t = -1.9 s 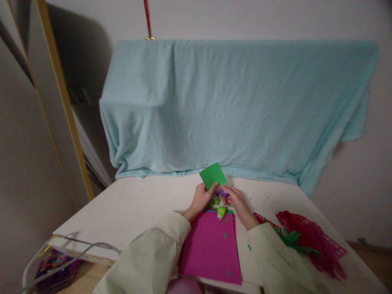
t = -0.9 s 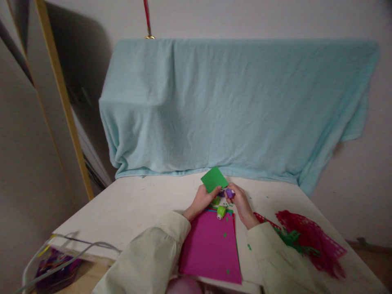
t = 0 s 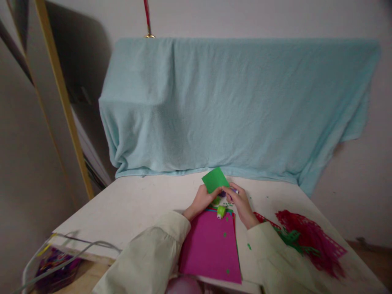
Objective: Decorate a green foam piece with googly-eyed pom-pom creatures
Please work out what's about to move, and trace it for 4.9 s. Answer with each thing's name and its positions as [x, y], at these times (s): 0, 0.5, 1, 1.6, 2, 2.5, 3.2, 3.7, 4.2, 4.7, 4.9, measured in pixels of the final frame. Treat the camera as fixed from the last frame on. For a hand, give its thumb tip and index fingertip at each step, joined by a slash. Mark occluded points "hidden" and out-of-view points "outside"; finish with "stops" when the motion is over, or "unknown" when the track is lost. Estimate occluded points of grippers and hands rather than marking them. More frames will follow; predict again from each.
purple googly-eyed creature: [234, 193] [233, 195] [231, 195] [231, 194] [229, 195] [227, 196] [228, 193] [230, 192] [226, 186] stops
left hand: [221, 188]/[220, 190] [220, 187]/[218, 194] [220, 187]/[217, 195] [220, 187]/[217, 195] [220, 187]/[217, 195] [220, 187]/[218, 194] [220, 187]/[218, 195] [219, 186]/[217, 194] [217, 183]/[214, 193] stops
right hand: [224, 186]/[227, 192] [224, 187]/[227, 194] [223, 187]/[223, 193] [229, 184]/[228, 196] [227, 187]/[226, 195] [224, 189]/[224, 195] [225, 186]/[225, 190] [229, 185]/[225, 186] [222, 186]/[224, 182] [221, 189]/[221, 184] [221, 188]/[221, 184]

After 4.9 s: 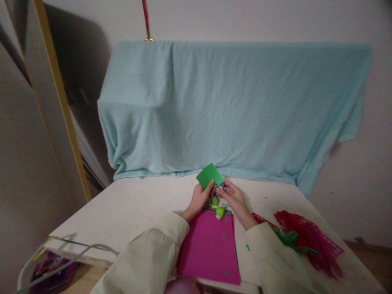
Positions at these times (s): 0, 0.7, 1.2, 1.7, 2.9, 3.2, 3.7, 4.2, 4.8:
green foam square: [209, 176] [212, 177] [214, 179] [215, 178] [214, 180] [214, 181] [214, 176] [217, 179] [214, 177]
purple googly-eyed creature: [222, 186] [220, 187] [220, 190] [221, 192] [221, 193] [221, 194] [223, 191] [227, 191] [230, 193]
right hand: [219, 189]/[220, 185] [218, 191]/[219, 186] [223, 186]/[221, 189] [223, 185]/[222, 187] [222, 186]/[219, 191] [221, 186]/[220, 193] [226, 183]/[222, 189] [230, 182]/[226, 189] [232, 181]/[226, 189]

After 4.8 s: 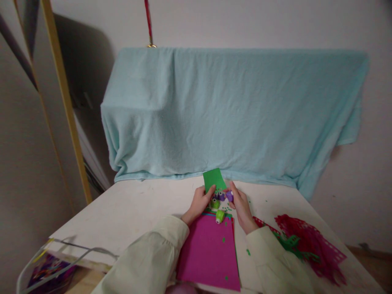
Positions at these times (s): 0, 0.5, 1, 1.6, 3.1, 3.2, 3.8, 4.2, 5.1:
purple googly-eyed creature: [230, 196] [222, 197] [223, 199] [225, 199] hidden hidden hidden [223, 204] [223, 204]
right hand: [232, 184]/[226, 192] [222, 190]/[223, 192] [219, 198]/[220, 197] [220, 195]/[220, 197] [215, 201]/[211, 200] [215, 199]/[211, 198] [222, 193]/[221, 182] [223, 190]/[223, 184] [220, 191]/[222, 185]

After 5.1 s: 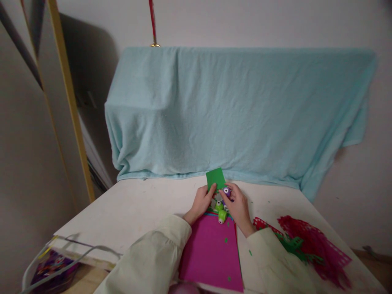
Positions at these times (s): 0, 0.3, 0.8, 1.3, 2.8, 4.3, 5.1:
left hand: [216, 186]/[215, 197] [215, 185]/[214, 196] [214, 184]/[214, 197] [216, 187]/[217, 192] [214, 185]/[216, 192] [217, 185]/[220, 189] [217, 188]/[218, 193]

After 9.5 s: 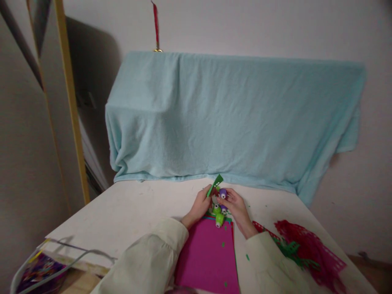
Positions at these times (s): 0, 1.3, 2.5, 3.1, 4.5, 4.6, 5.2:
purple googly-eyed creature: [224, 194] [226, 193] [227, 198] [227, 199] [232, 193] [233, 193] [230, 194]
left hand: [213, 193]/[217, 195] [217, 192]/[217, 201] [220, 196]/[219, 208] [220, 196]/[217, 208] [218, 192]/[214, 201] stops
right hand: [219, 198]/[221, 191] [224, 193]/[222, 190] [228, 190]/[225, 194] [227, 190]/[225, 196] [234, 187]/[229, 193] [235, 187]/[229, 192] [232, 189]/[227, 193]

